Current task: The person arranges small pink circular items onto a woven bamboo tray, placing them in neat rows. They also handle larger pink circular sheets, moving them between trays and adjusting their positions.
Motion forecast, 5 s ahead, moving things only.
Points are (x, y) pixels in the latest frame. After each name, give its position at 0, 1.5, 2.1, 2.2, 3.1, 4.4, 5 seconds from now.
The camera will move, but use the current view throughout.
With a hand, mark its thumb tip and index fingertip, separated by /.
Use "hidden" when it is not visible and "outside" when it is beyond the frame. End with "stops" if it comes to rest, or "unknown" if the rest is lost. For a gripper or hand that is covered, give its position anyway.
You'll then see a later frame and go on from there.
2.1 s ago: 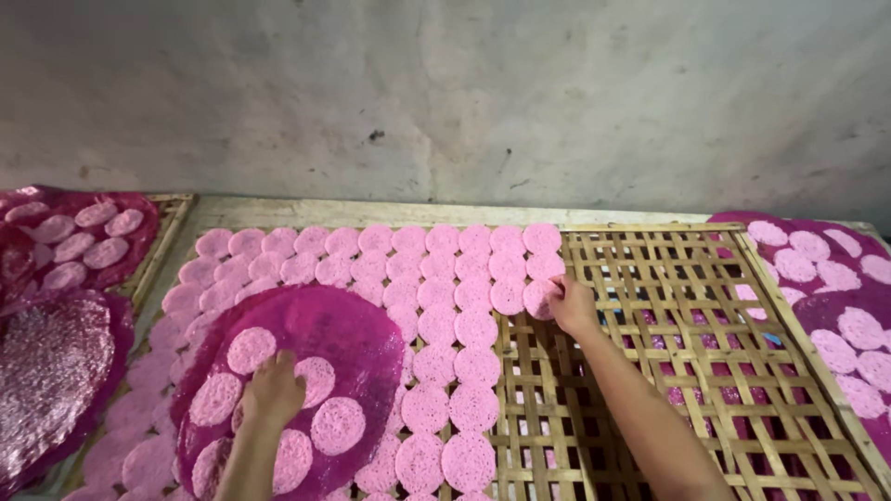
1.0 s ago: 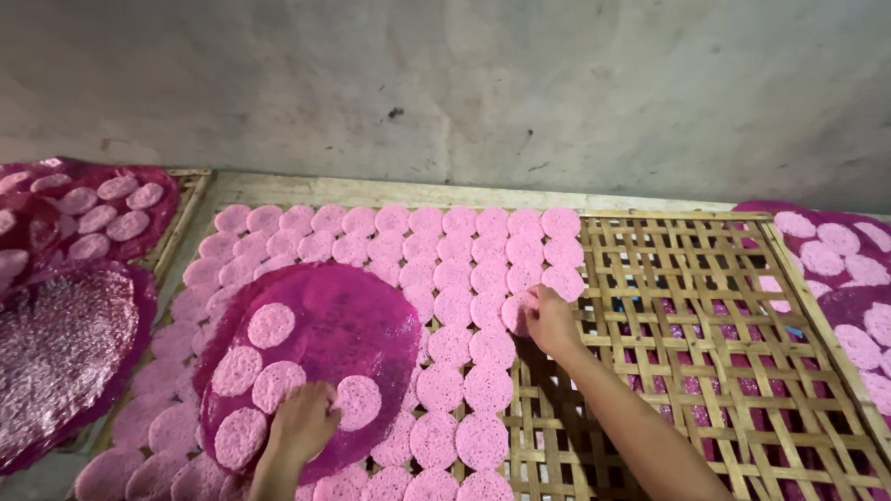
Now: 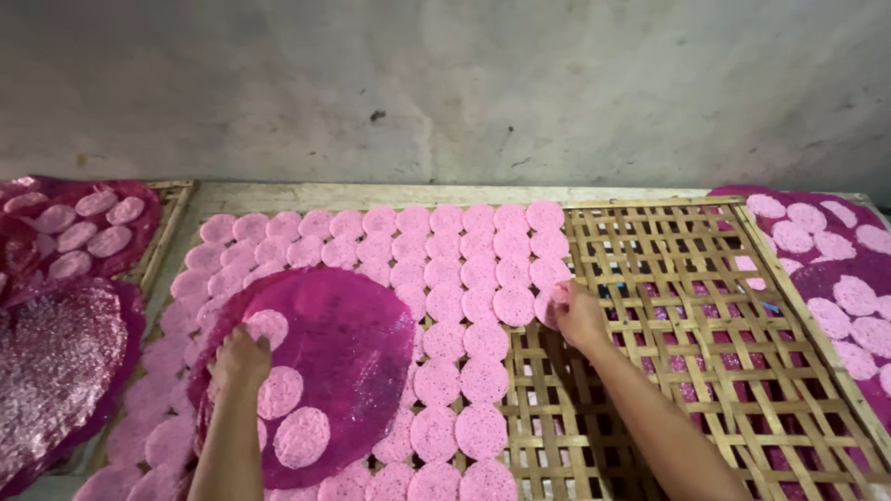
small pink disc: (265, 330) (512, 336) stops
small pink disc: hidden (392, 391) (554, 343) (553, 342) stops
small pink disc: (302, 437) (302, 437) (309, 439) (308, 437) (512, 380) stops
small pink disc: (277, 391) (277, 391) (277, 391) (277, 391) (277, 391) (403, 418) (550, 374)
small pink disc: (256, 434) (256, 434) (256, 434) (256, 434) (256, 434) (256, 434) (229, 433)
left hand: (264, 337)/(237, 326) (376, 417)/(377, 400) (303, 447)/(292, 415) (312, 437)/(303, 414) (486, 375)/(487, 353) (368, 393)/(380, 381) (225, 445)/(205, 419)
right hand: (556, 301)/(559, 285) (432, 381)/(408, 393) (564, 340)/(570, 325) (563, 335)/(571, 320) (519, 377)/(528, 361) (425, 406)/(414, 401) (552, 373)/(554, 352)

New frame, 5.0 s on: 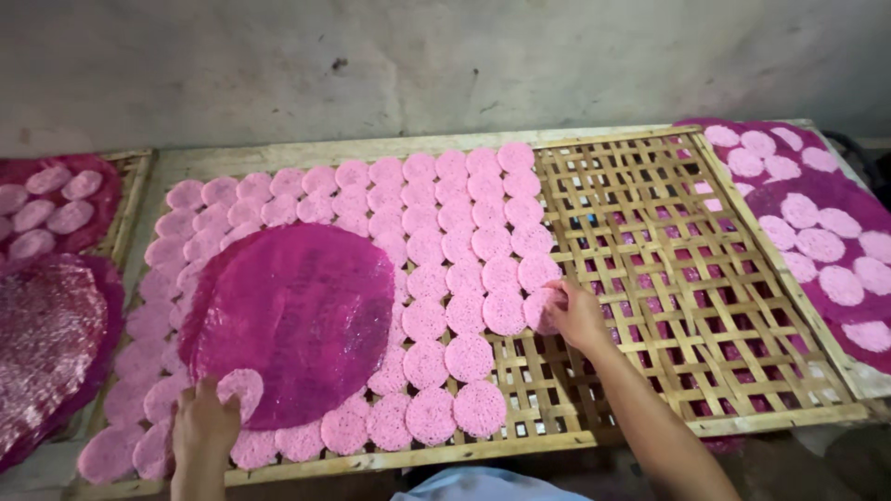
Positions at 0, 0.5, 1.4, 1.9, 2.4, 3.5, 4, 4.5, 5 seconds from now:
small pink disc: (239, 394) (408, 406) (467, 373) (526, 358) (511, 351) (518, 352) stops
large magenta round sheet: (292, 323) (292, 323) (298, 321) (276, 310) (170, 322) outside outside hidden hidden
small pink disc: hidden hidden hidden (317, 362) (317, 362) (306, 360) (515, 401) (510, 402) hidden
small pink disc: hidden hidden hidden hidden (262, 347) (262, 347) (262, 352) (269, 352) (522, 390)
left hand: (237, 404)/(214, 382) (402, 406)/(390, 385) (374, 364)/(365, 345) (273, 357)/(271, 350) (82, 374)/(87, 342) (220, 365)/(223, 335) (258, 348)/(260, 329) (269, 361)/(265, 348) (468, 418)/(472, 392)
right hand: (547, 306)/(548, 287) (459, 369)/(432, 385) (475, 378)/(480, 351) (528, 359)/(528, 345) (515, 348)/(522, 322) (306, 373)/(306, 364) (522, 404)/(527, 392) (517, 408)/(536, 391) (540, 387)/(535, 372)

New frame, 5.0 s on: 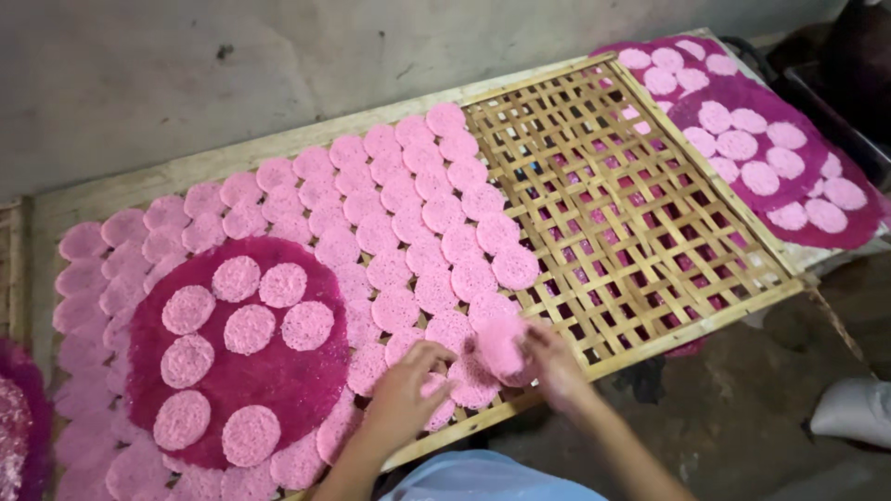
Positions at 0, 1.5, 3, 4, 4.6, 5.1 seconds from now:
small pink disc: (503, 344) (526, 296) stops
small pink disc: (306, 326) (561, 329) (549, 335) stops
small pink disc: (283, 284) (283, 284) (289, 281) (516, 386) (517, 378) (517, 378)
small pink disc: (249, 328) (249, 328) (249, 328) (249, 328) (238, 325) (471, 351)
left hand: (460, 388)/(457, 361) (506, 343)/(507, 322) (284, 282)/(270, 268) (442, 370)/(436, 364) (225, 334)/(210, 325) (460, 366)/(460, 351)
right hand: (519, 337)/(511, 323) (571, 330)/(562, 316) (530, 321)/(533, 300) (512, 384)/(521, 351) (475, 368)/(480, 345) (490, 359)/(480, 350)

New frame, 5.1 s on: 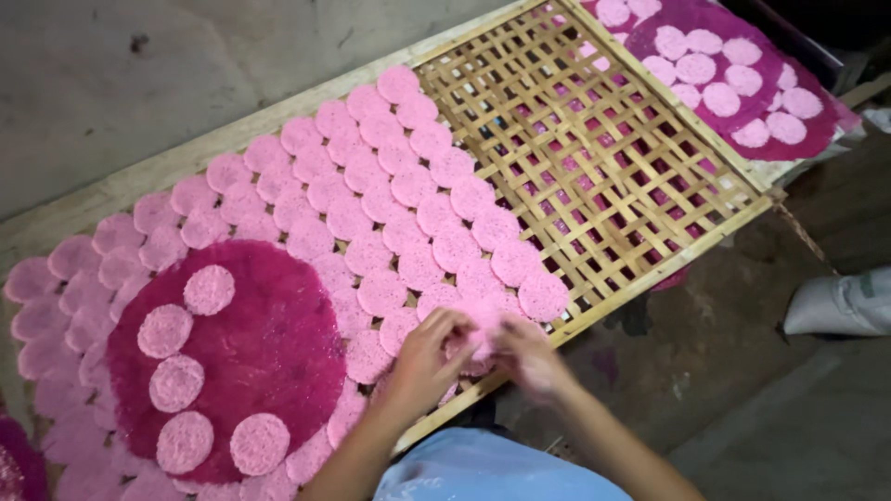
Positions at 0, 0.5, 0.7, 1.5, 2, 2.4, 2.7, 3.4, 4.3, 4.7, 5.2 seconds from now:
large magenta round sheet: (226, 362) (226, 362) (226, 362) (226, 362) (226, 362) (226, 362) (268, 365) (510, 188) (520, 202) stops
small pink disc: (480, 327) (613, 310) (594, 317) (569, 317) hidden hidden hidden hidden hidden hidden hidden
small pink disc: (209, 289) (209, 289) (209, 289) (209, 289) (281, 262) (449, 129) (441, 67) (452, 76) stops
small pink disc: (164, 331) (164, 331) (164, 331) (164, 331) (164, 331) (164, 331) (164, 331) (492, 148) (480, 80) (472, 72) (471, 78)
small pink disc: (175, 383) (175, 383) (175, 383) (175, 383) (175, 383) (175, 383) (175, 383) (460, 182) (474, 198) (469, 137) (509, 42)
small pink disc: (184, 441) (184, 441) (184, 441) (184, 441) (184, 441) (184, 441) (184, 441) (441, 205) (453, 193) (459, 188) (459, 188)
small pink disc: (259, 444) (259, 444) (259, 444) (259, 444) (259, 444) (259, 444) (259, 444) (469, 261) (483, 267) hidden hidden
left hand: (475, 346)/(472, 330) (549, 285)/(549, 271) (553, 279)/(550, 266) (218, 314)/(188, 308) (299, 271)/(283, 266) (373, 249)/(325, 234) (332, 275)/(309, 274) (573, 182)/(565, 171) (487, 168)/(480, 166) (470, 102)/(474, 107) (476, 64)/(473, 57)
right hand: (499, 331)/(488, 323) (623, 309)/(615, 297) (599, 314)/(589, 300) (583, 272)/(585, 247) (427, 265)/(415, 266) (463, 127)/(455, 117) (450, 52)/(444, 51) (503, 24)/(500, 14) (494, 56)/(486, 59) (485, 56)/(482, 34) (519, 29)/(510, 28)

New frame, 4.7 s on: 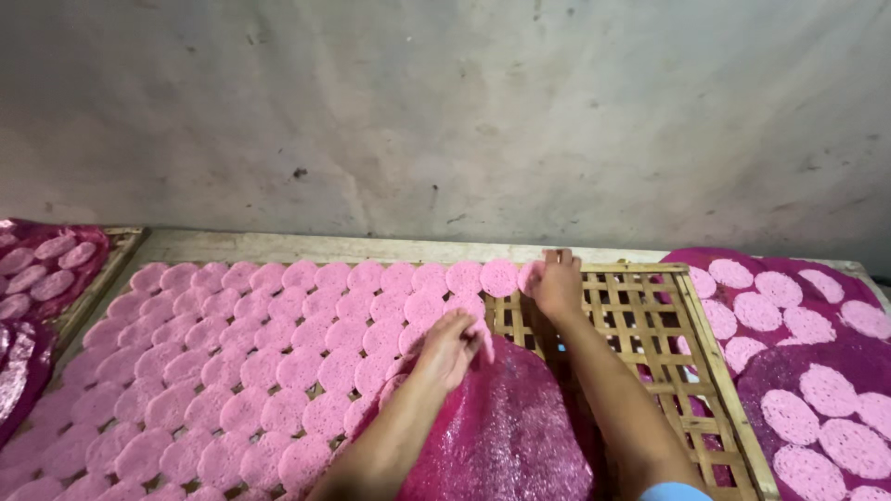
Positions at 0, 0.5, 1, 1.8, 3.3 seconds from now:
small pink disc: (480, 338) (583, 272) (575, 284) stops
small pink disc: (394, 390) (394, 390) (394, 390) (392, 386) (652, 280)
small pink disc: hidden hidden hidden (373, 484) (622, 280)
left hand: (471, 315)/(471, 321) (523, 278)/(527, 270) (526, 297)/(527, 287) (374, 481)/(371, 459) (607, 326)/(612, 292)
right hand: (536, 276)/(542, 256) (579, 270)/(574, 264) (578, 273)/(580, 260) (410, 384)/(411, 381) (657, 283)/(663, 273)

